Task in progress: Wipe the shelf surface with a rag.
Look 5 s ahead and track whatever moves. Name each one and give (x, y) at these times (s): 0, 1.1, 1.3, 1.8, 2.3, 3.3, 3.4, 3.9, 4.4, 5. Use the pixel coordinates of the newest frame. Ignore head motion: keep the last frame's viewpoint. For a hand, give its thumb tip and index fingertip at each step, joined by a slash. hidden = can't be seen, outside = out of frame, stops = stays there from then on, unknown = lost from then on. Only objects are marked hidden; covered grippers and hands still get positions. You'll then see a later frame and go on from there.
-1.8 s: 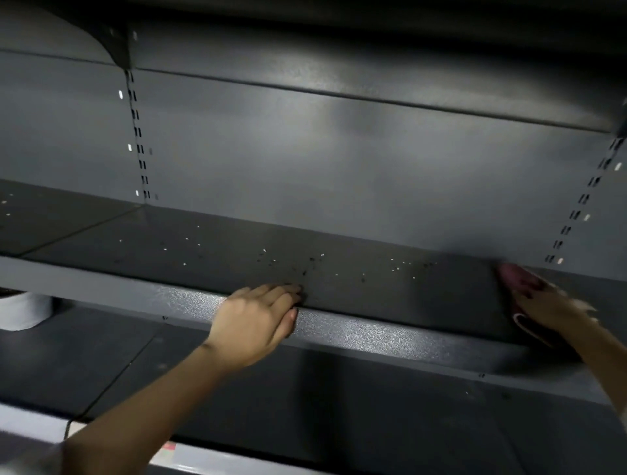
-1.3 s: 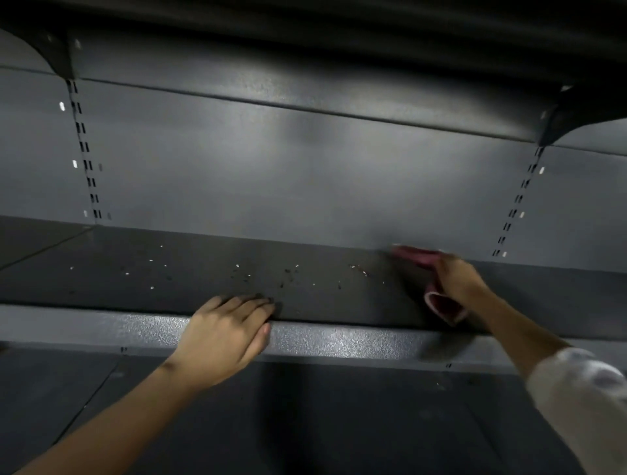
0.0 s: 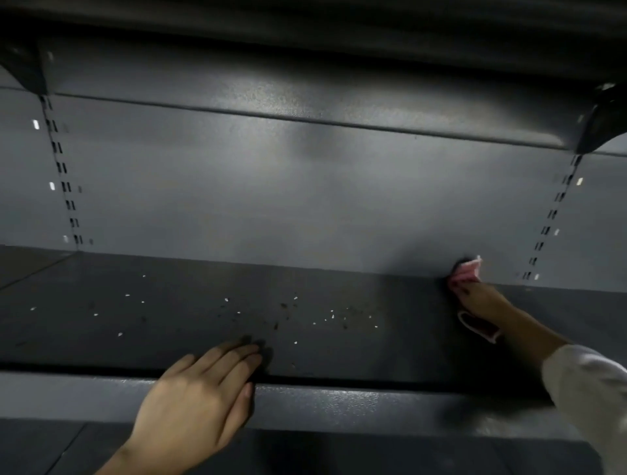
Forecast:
pink rag with white trim: (472, 296) (297, 320) (267, 323) (346, 299) (359, 299) (403, 323) (388, 320) (242, 319) (352, 319) (303, 299)
pile of crumbs: (313, 315) (262, 309) (254, 308) (252, 316) (252, 316) (252, 316) (252, 316) (228, 325) (210, 328) (210, 328)
left hand: (259, 374)/(263, 364) (211, 385)/(220, 367) (199, 387)/(209, 366) (172, 374)/(180, 357) (162, 363)/(175, 359) (127, 371)/(135, 361) (134, 373)/(142, 362) (122, 371)/(130, 360) (133, 359)/(145, 352) (77, 370)/(85, 366)
right hand: (454, 290)/(450, 284) (302, 321)/(295, 323) (280, 299)/(266, 287) (340, 294)/(338, 287) (356, 275)/(344, 274) (398, 299)/(394, 293) (375, 311)/(371, 297) (246, 276)/(243, 283) (346, 305)/(344, 297) (303, 273)/(284, 265)

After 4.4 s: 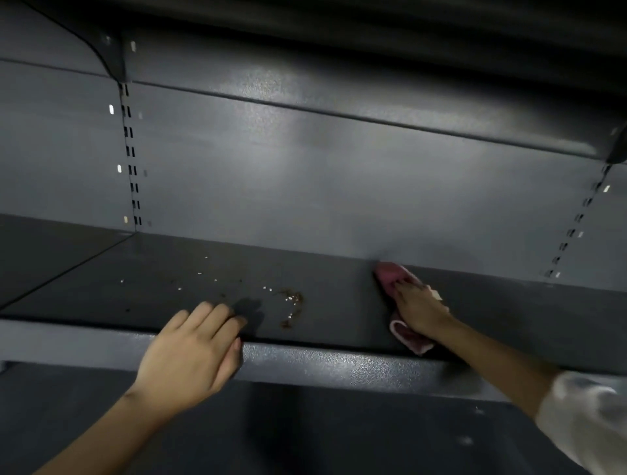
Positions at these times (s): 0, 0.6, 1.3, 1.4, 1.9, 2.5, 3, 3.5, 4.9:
pink rag with white trim: (403, 304) (362, 284) (396, 265) (448, 288) (303, 296) (366, 309) (205, 287) (295, 303) (262, 266)
pile of crumbs: (292, 305) (292, 305) (292, 305) (292, 305) (292, 305) (292, 305) (191, 287) (272, 292) (272, 292)
left hand: (243, 325)/(237, 322) (192, 333)/(189, 331) (200, 317)/(195, 318) (200, 318)/(195, 319) (194, 328)/(187, 331) (149, 329)/(146, 333) (133, 331)/(124, 334) (79, 319)/(74, 327) (6, 306)/(1, 318)
right hand: (396, 291)/(390, 284) (358, 261)/(338, 252) (394, 242)/(382, 260) (446, 265)/(431, 274) (298, 283)/(288, 280) (344, 317)/(359, 293) (211, 270)/(197, 259) (268, 314)/(287, 302) (254, 257)/(262, 245)

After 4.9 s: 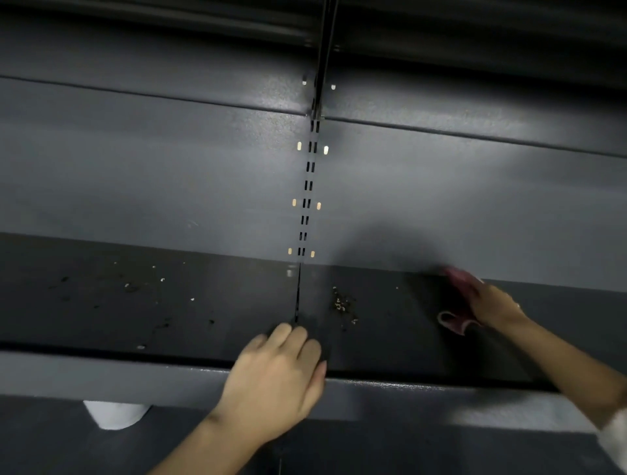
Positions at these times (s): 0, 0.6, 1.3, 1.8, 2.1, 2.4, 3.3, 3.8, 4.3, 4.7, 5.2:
pink rag with white trim: (461, 298) (386, 289) (341, 283) (411, 303) (335, 296) (250, 297) (240, 298) (306, 314) (197, 302) (210, 308) (262, 282)
pile of crumbs: (342, 306) (342, 306) (342, 306) (342, 306) (342, 306) (342, 306) (342, 306) (342, 306) outside outside outside
left hand: (320, 363)/(302, 372) (316, 362)/(300, 374) (313, 364)/(297, 375) (232, 356)/(216, 366) (218, 374)/(214, 372) (217, 375)/(208, 376) (174, 368)/(175, 366) (86, 370)/(107, 360) (33, 354)/(53, 351) (25, 346)/(35, 350) (11, 362)/(27, 360)
right hand: (456, 289)/(449, 276) (397, 269)/(385, 268) (343, 282)/(340, 278) (386, 300)/(401, 298) (334, 285)/(332, 287) (258, 271)/(253, 280) (236, 270)/(236, 276) (301, 314)/(306, 304) (205, 276)/(210, 269) (175, 332)/(225, 312) (263, 274)/(274, 267)

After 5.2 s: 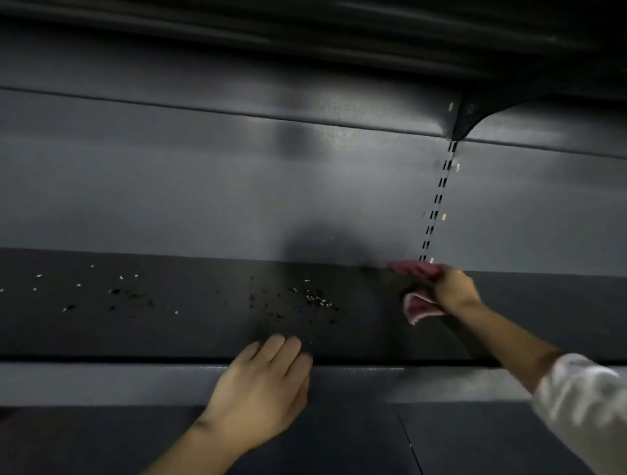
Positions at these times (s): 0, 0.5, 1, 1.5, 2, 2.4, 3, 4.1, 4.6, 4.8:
pink rag with white trim: (421, 289) (327, 278) (400, 263) (393, 287) (418, 261) (371, 266) (403, 285) (250, 308) (416, 312) (337, 310)
pile of crumbs: (318, 301) (308, 299) (302, 305) stops
left hand: (303, 373)/(295, 372) (303, 372)/(296, 366) (303, 371)/(294, 362) (302, 372)/(295, 362) (303, 374)/(297, 366) (301, 373)/(296, 366) (227, 350)/(213, 355) (157, 368)/(158, 364) (156, 350)/(159, 355) (160, 352)/(158, 354)
right hand: (429, 282)/(427, 275) (326, 275)/(316, 273) (406, 225)/(400, 234) (399, 259)/(402, 255) (412, 266)/(422, 252) (370, 265)/(362, 262) (401, 295)/(403, 294) (260, 329)/(271, 295) (417, 315)/(424, 305) (349, 325)/(350, 301)

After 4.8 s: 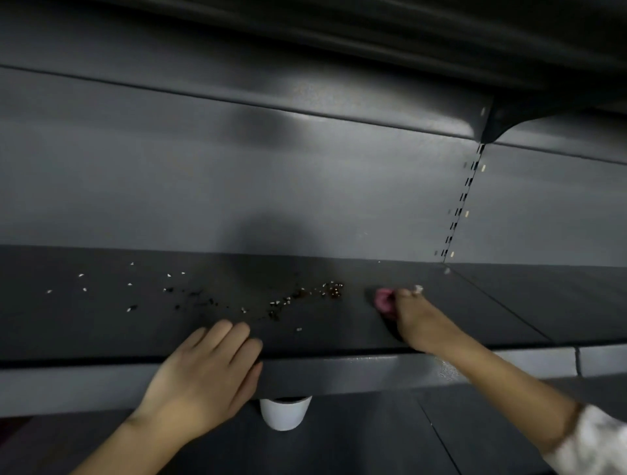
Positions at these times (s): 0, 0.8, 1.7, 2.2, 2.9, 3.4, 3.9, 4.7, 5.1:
pink rag with white trim: (390, 303) (365, 259) (318, 286) (355, 305) (282, 262) (268, 273) (328, 264) (280, 260) (189, 269)
pile of crumbs: (308, 296) (308, 296) (295, 303) (139, 295) (139, 295) (139, 295) (139, 295) (139, 295) (154, 302)
left hand: (259, 349)/(244, 351) (248, 354)/(238, 348) (232, 367)/(229, 367) (176, 363)/(170, 368) (84, 359)/(82, 366) (91, 347)/(94, 363) (92, 345)/(91, 358) (32, 332)/(26, 349) (35, 337)/(21, 360)
right hand: (406, 317)/(399, 294) (362, 265)/(365, 256) (326, 293)/(311, 279) (358, 311)/(370, 301) (275, 264)/(282, 257) (269, 274)/(272, 268) (322, 259)/(329, 261) (274, 256)/(277, 250) (197, 270)/(187, 258)

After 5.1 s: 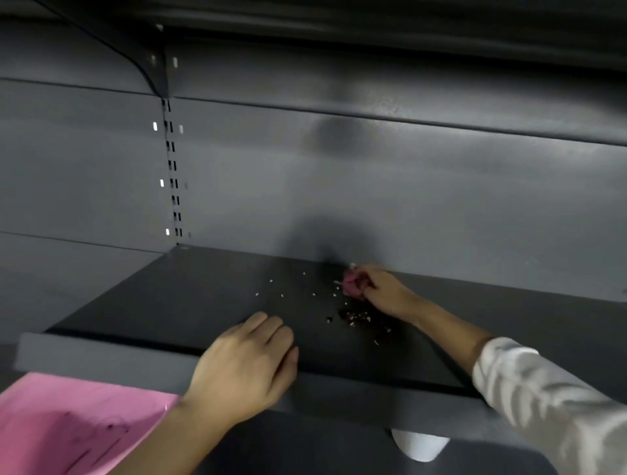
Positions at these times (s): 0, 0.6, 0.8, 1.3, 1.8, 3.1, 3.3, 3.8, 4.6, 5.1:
pink rag with white trim: (356, 284) (492, 321) (424, 318) (328, 301) (269, 311) (296, 264) (245, 271) (331, 284) (295, 295) (212, 292)
pile of crumbs: (360, 318) (362, 321) (362, 321) (288, 306) hidden (252, 316) (252, 316) (252, 316) (252, 316) (209, 323)
left hand: (291, 342)/(274, 360) (242, 341)/(231, 351) (187, 339)/(177, 349) (162, 339)/(155, 352) (159, 336)/(152, 349) (166, 343)/(157, 350) (165, 342)/(157, 352) (147, 333)/(142, 349) (97, 326)/(94, 340) (103, 322)/(99, 340)
right hand: (366, 286)/(351, 273) (484, 314)/(496, 313) (424, 322)/(439, 321) (339, 303)/(343, 293) (278, 314)/(280, 301) (298, 267)/(293, 261) (254, 271)/(242, 262) (335, 281)/(324, 272) (298, 290)/(293, 285) (228, 297)/(205, 283)

